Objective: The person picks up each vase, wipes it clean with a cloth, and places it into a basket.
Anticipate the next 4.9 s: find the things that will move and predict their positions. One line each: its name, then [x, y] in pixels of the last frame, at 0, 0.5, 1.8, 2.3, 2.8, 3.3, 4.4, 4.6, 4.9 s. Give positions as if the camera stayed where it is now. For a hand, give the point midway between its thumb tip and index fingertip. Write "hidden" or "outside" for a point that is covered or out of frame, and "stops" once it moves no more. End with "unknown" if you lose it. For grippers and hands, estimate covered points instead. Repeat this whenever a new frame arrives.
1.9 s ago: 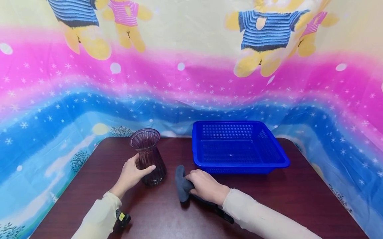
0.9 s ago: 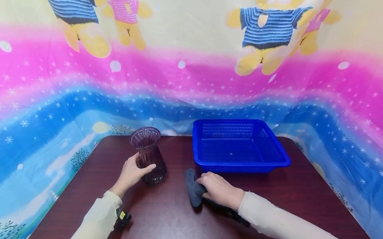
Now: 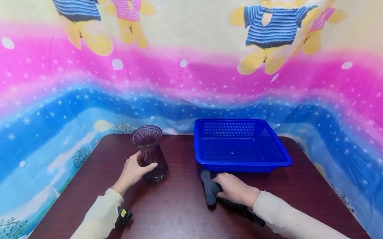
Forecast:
dark gray cloth: [211, 191] [215, 195] [219, 198] [224, 197] stops
right hand: [218, 194] [215, 196] [214, 200] [217, 196] [222, 187] [227, 178] [241, 165] stops

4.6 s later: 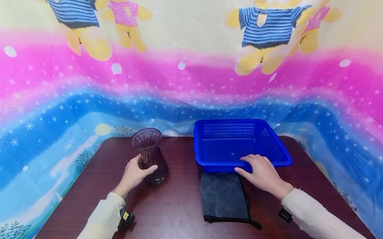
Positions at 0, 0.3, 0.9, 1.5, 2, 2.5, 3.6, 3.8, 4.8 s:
purple ribbed glass vase: [151, 157] [151, 156] [151, 156] [152, 156] [150, 156] [149, 149] [162, 135] [165, 133] [183, 123]
left hand: [153, 159] [154, 160] [153, 158] [155, 160] [154, 159] [154, 152] [166, 139] [169, 137] [185, 126]

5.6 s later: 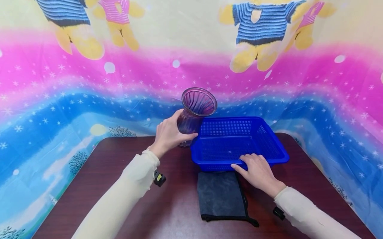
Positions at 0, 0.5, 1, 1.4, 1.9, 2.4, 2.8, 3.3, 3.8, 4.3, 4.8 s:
purple ribbed glass vase: [193, 118] [202, 118] [213, 118] [220, 118] [227, 124] [232, 128] [235, 133] [236, 136] [236, 138] [234, 140] [234, 143]
left hand: [194, 122] [202, 122] [211, 121] [218, 123] [223, 128] [227, 133] [230, 137] [231, 141] [231, 143] [229, 145] [229, 146]

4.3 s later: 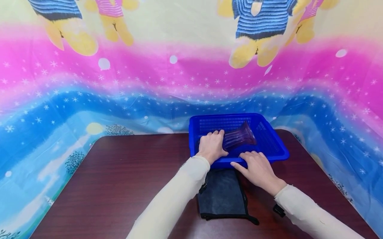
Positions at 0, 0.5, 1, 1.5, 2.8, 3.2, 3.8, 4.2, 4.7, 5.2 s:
purple ribbed glass vase: [234, 138] [233, 141] [233, 142] [232, 145] stops

